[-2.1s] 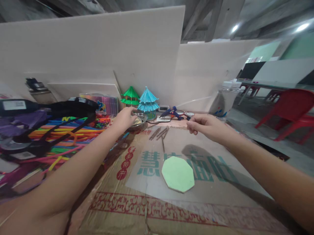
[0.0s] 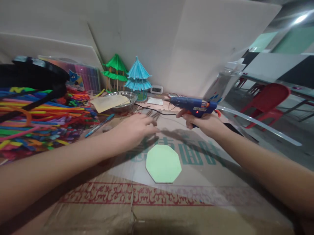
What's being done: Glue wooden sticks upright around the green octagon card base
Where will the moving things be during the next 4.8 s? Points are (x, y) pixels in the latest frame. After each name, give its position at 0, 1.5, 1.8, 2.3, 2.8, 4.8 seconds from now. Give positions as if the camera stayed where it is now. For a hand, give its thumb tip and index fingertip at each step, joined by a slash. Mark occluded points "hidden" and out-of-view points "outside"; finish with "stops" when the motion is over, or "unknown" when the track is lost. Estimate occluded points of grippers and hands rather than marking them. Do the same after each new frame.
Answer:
blue hot glue gun: (194, 106) (185, 123) (182, 130) (179, 136) (179, 136) (170, 96)
brown wooden stick: hidden (149, 129) (141, 123) (142, 123) (142, 123) (146, 121)
left hand: (151, 134)/(159, 135) (152, 121)/(147, 123) (140, 116)/(140, 119) (141, 116)/(145, 123) (142, 115)/(146, 124) (149, 114)/(145, 119)
right hand: (181, 116)/(179, 116) (176, 127)/(172, 130) (172, 138)/(172, 136) (169, 143)/(173, 142) (168, 142)/(174, 140) (167, 99)/(170, 102)

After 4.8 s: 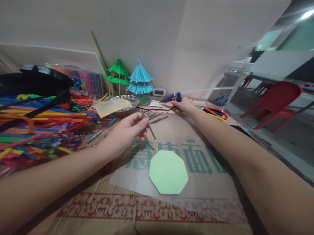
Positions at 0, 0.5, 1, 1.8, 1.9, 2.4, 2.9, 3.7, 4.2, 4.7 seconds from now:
green octagon card base: (168, 172) (168, 172) (168, 172) (178, 172) (177, 171) (173, 169) (170, 166) (174, 170) stops
brown wooden stick: (149, 126) (159, 133) (167, 137) (178, 130) (178, 131) (180, 131) (176, 136) (174, 139) stops
left hand: (152, 119)/(148, 124) (161, 131)/(159, 135) (165, 141)/(160, 144) (170, 188)/(172, 176) (171, 189)/(171, 175) unknown
right hand: (170, 102)/(173, 104) (183, 116)/(179, 114) (161, 139)/(159, 142) (176, 129)/(178, 131) (175, 131)/(178, 132) (176, 130)/(179, 132) (174, 130)/(176, 135) (170, 138)/(174, 142) stops

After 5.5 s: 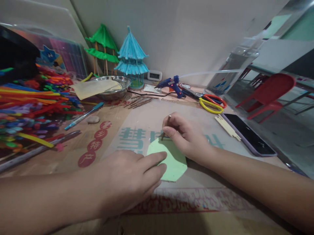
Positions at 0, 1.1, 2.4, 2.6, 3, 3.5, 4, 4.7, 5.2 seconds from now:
green octagon card base: (166, 159) (167, 159) (166, 143) (166, 142) (166, 143) (166, 142) (167, 142) (167, 142) (164, 139)
brown wooden stick: (165, 128) (168, 129) (165, 117) (165, 117) (166, 118) (166, 117) (168, 116) (165, 115) (165, 115)
left hand: (157, 176)/(159, 171) (158, 183)/(161, 172) (159, 159)/(160, 152) (160, 157)/(163, 151) (159, 158)/(163, 151) (159, 158)/(162, 152) (159, 158)/(162, 151) (158, 158)/(161, 151) (160, 156)/(159, 148)
right hand: (163, 128)/(167, 132) (161, 129)/(159, 124) (160, 115)/(163, 121) (161, 115)/(164, 120) (161, 117)/(161, 120) (162, 116)/(159, 116) (175, 114)/(164, 105) (176, 111)/(170, 100) (175, 108)/(177, 100)

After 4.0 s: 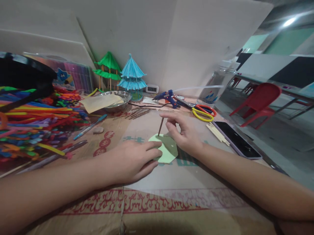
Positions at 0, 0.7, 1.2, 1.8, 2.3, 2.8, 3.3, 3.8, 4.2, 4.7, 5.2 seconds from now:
green octagon card base: (163, 148) (163, 148) (161, 146) (161, 146) (164, 147) (164, 147) (163, 147) (160, 137) (159, 135) (162, 133) (162, 134)
brown wooden stick: (161, 126) (158, 125) (158, 125) (157, 125) (158, 125) (159, 125) (159, 125) (150, 122) (149, 120) (153, 124) (153, 126)
left hand: (156, 162)/(159, 157) (155, 162)/(158, 157) (157, 161)/(156, 154) (150, 148)/(148, 145) (151, 150)/(149, 148) (152, 150)/(153, 146) (152, 150)/(153, 145) (153, 157)/(153, 155) (142, 132)/(141, 131) (147, 139)/(147, 136) (140, 117)/(138, 118)
right hand: (168, 124)/(159, 117) (170, 121)/(163, 112) (169, 118)/(170, 112) (158, 125)/(155, 123) (158, 127)/(158, 128) (168, 123)/(161, 114) (164, 121)/(171, 125) (170, 146)/(170, 138) (164, 149)/(162, 125) (174, 141)/(161, 123) (175, 141)/(161, 124)

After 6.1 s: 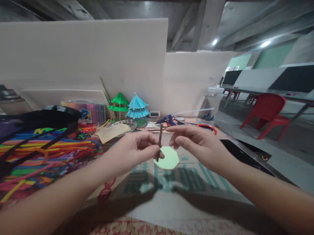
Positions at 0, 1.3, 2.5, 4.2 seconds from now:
blue hot glue gun: (166, 120) (166, 120) (166, 120) (181, 112)
brown wooden stick: (159, 141) (150, 136) (158, 142) (136, 119)
left hand: (161, 148)/(159, 151) (156, 131)/(154, 147) (164, 149)/(160, 158) (135, 112)/(135, 118)
right hand: (171, 138)/(164, 132) (166, 146)/(167, 151) (161, 169)/(162, 172) (170, 120)/(169, 120)

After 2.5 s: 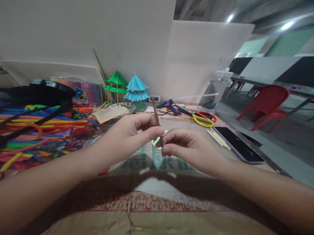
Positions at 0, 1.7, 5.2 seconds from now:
blue hot glue gun: (168, 105) (183, 95) (169, 106)
brown wooden stick: (158, 123) (135, 98) (134, 98)
left hand: (165, 129)/(159, 138) (134, 91)/(134, 98) (134, 86)/(131, 98)
right hand: (160, 149)/(160, 151) (171, 103)/(170, 103) (168, 113)/(168, 120)

